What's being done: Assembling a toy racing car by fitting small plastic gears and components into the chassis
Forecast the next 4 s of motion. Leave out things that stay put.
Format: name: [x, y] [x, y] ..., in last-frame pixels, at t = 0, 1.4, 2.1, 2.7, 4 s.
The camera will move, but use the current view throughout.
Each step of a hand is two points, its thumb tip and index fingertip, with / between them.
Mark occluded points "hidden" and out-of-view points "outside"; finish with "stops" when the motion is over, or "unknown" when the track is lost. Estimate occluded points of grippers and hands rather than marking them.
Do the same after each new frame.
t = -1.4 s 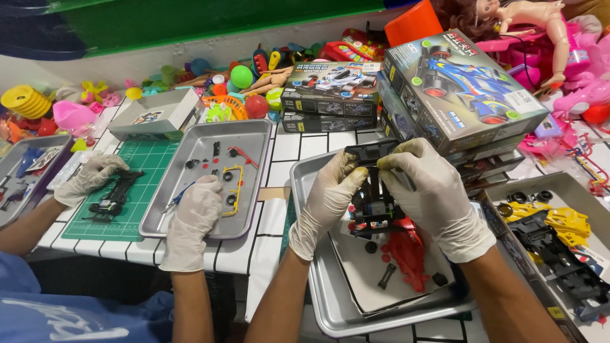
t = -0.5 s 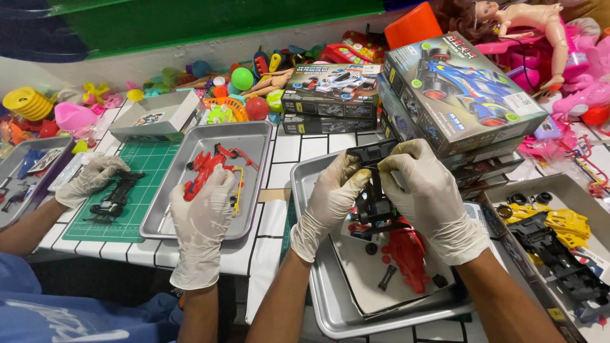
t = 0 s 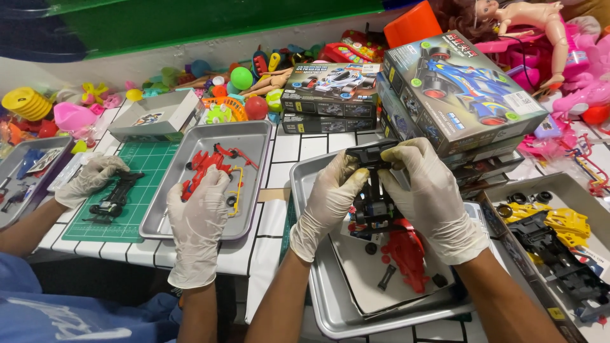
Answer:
right hand: [385, 170]/[388, 158] [386, 169]/[380, 170] [381, 173]/[378, 164] [382, 170]/[378, 167] [386, 170]/[385, 166]

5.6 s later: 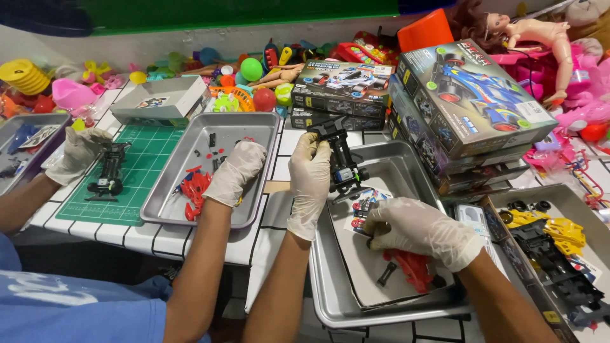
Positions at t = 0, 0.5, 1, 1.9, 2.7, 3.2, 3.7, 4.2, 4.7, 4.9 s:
black toy car chassis: [341, 157] [341, 158] [353, 164] [333, 149] [353, 163] [375, 185] stops
red car body shell: [412, 266] [412, 266] [391, 219] [410, 249] stops
small black plastic cover piece: hidden hidden hidden [373, 209] [383, 180] [388, 171] hidden hidden hidden hidden
left hand: [321, 145]/[320, 136] [323, 145]/[322, 136] [339, 149]/[339, 145] [315, 144]/[315, 134] [338, 153]/[339, 144] [366, 165]/[364, 153] [373, 170]/[369, 158] [371, 169]/[368, 157] stops
right hand: [376, 248]/[362, 225] [390, 234]/[388, 218] [400, 187]/[397, 186] [377, 219]/[370, 210] [383, 188]/[384, 179] [393, 175]/[391, 165] [391, 185]/[398, 167] [392, 178]/[389, 163] [397, 177]/[398, 163] [397, 178]/[394, 164]

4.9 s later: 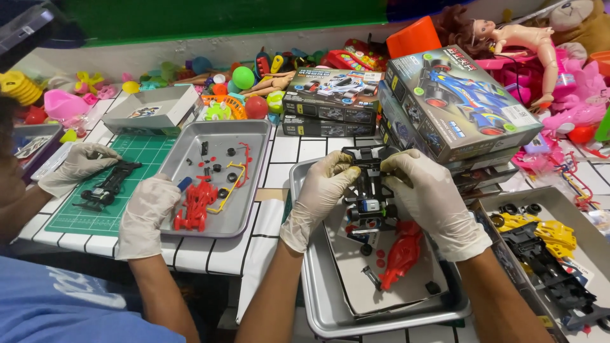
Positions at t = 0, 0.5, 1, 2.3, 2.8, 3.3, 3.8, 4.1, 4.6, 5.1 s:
small black plastic cover piece: hidden hidden [389, 170] [388, 186] [385, 167] [371, 163] [372, 163] [371, 164] [371, 164] hidden
right hand: [387, 183]/[384, 169] [381, 181]/[384, 162] [387, 178]/[379, 158] [398, 187]/[391, 182] [385, 175]/[383, 160] [381, 165]/[385, 154] [382, 165]/[383, 153] [379, 165]/[380, 152] [381, 165]/[382, 154] [381, 170]/[379, 160]

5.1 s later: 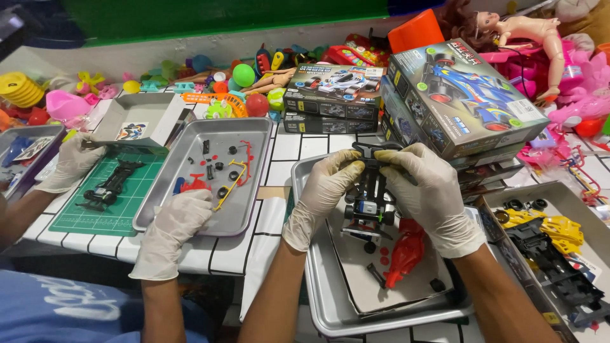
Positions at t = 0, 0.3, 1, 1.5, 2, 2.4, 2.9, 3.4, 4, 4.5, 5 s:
right hand: [383, 167]/[381, 156] [379, 169]/[378, 159] [383, 169]/[404, 149] [386, 165]/[411, 137] [384, 169]/[398, 136] [379, 170]/[401, 131] [382, 178]/[396, 133] [385, 174]/[393, 133] [386, 178]/[389, 135] [388, 174]/[387, 135] [382, 178]/[384, 138]

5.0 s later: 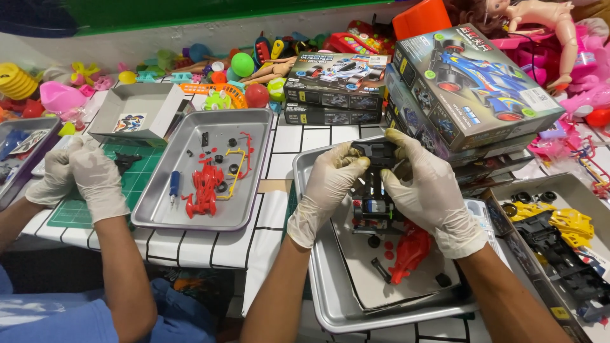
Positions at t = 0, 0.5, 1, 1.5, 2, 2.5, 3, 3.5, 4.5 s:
right hand: [387, 171]/[389, 130] [390, 157]/[394, 125] [391, 163]/[396, 125] [387, 160]/[390, 136] [390, 154]/[398, 141] [391, 158]/[405, 150] [392, 164]/[406, 158] [394, 165]/[407, 158] [388, 172]/[399, 152]

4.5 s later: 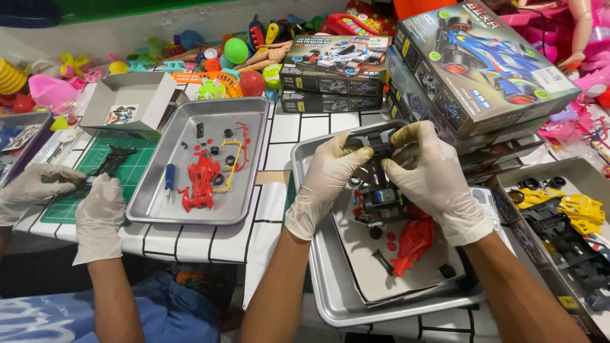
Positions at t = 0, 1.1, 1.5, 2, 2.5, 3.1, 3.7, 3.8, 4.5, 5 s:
black toy car chassis: [377, 177] [379, 178] [383, 180] [384, 181] [346, 149] [353, 146] [362, 151] [361, 151] [364, 151] [382, 167]
left hand: [379, 148]/[374, 137] [371, 150]/[368, 135] [376, 155]/[374, 138] [374, 153]/[375, 154] [326, 129]/[325, 126] [337, 125]/[338, 123] [342, 127]/[347, 122] [341, 128]/[344, 123] [344, 131]/[349, 125] [369, 148]/[370, 141]
right hand: [389, 162]/[400, 141] [391, 148]/[406, 134] [385, 153]/[399, 133] [386, 151]/[401, 129] [387, 159]/[389, 149] [369, 173]/[382, 138] [368, 166]/[374, 129] [368, 166]/[373, 131] [364, 168]/[371, 134] [391, 151]/[405, 120]

